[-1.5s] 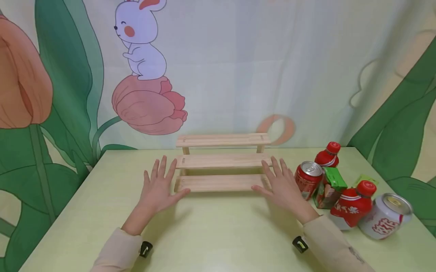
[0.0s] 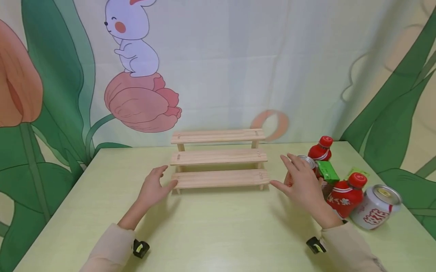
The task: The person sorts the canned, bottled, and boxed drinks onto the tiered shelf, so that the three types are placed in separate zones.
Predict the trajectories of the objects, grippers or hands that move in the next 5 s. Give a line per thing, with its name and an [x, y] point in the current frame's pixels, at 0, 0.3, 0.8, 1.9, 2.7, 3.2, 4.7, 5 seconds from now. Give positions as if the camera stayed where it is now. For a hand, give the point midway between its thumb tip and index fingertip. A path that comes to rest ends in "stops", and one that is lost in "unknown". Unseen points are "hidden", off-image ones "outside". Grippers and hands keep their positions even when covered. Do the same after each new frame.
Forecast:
red soda can: [307, 164] [307, 164] [307, 164] [295, 171] [292, 172] [290, 166] [261, 138] [253, 134]
right hand: [272, 167] [284, 162] [292, 158] [290, 164] [289, 164] [287, 158] [257, 132] [250, 127]

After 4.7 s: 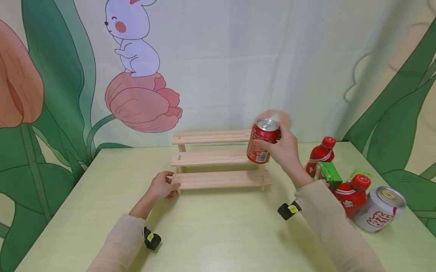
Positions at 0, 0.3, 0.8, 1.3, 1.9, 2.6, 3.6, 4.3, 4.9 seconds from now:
red soda can: [263, 141] [255, 137] [241, 129] [230, 124] [219, 120] [208, 120] stops
right hand: [258, 132] [251, 128] [239, 120] [228, 115] [218, 112] [207, 113] [207, 113] [215, 117] [222, 124]

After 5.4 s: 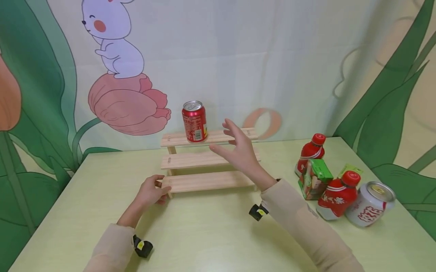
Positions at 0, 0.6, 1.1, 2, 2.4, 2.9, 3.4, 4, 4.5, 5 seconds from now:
right hand: [218, 132] [222, 147] [224, 163] [240, 176] [257, 176] [278, 175] [300, 172] [327, 171] [348, 173] [360, 175]

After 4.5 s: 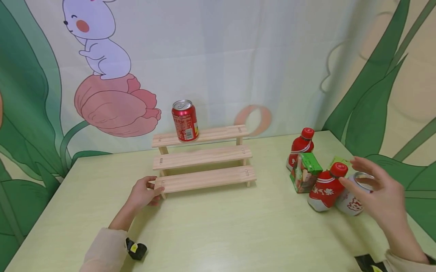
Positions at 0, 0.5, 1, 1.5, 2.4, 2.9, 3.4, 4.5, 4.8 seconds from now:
white can with red lettering: [354, 196] [354, 196] [354, 196] [357, 195] [358, 194] [363, 193] [365, 196] [349, 194] [337, 191]
right hand: [336, 166] [347, 167] [347, 169] [342, 175] [348, 176] [355, 174] [356, 173] [343, 174] [332, 172]

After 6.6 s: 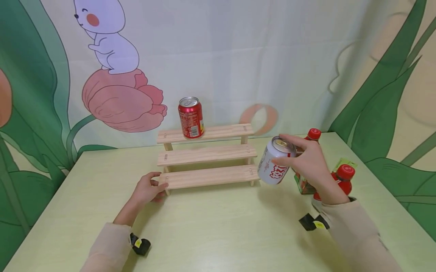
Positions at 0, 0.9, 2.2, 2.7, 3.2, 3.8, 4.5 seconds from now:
white can with red lettering: [276, 161] [254, 142] [230, 120] [224, 115] stops
right hand: [271, 145] [251, 128] [226, 108] [220, 103] [217, 103] [218, 102] [222, 106]

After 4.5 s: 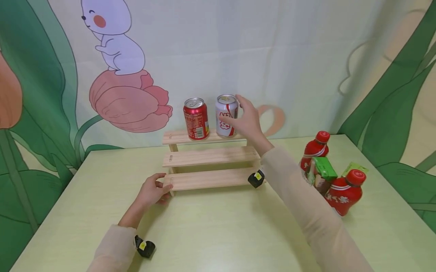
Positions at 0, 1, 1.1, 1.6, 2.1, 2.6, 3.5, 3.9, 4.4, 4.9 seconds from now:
right hand: [228, 107] [246, 126] [249, 129] [262, 141] [276, 156] [293, 166] [341, 175] [343, 173] [338, 179] [336, 180]

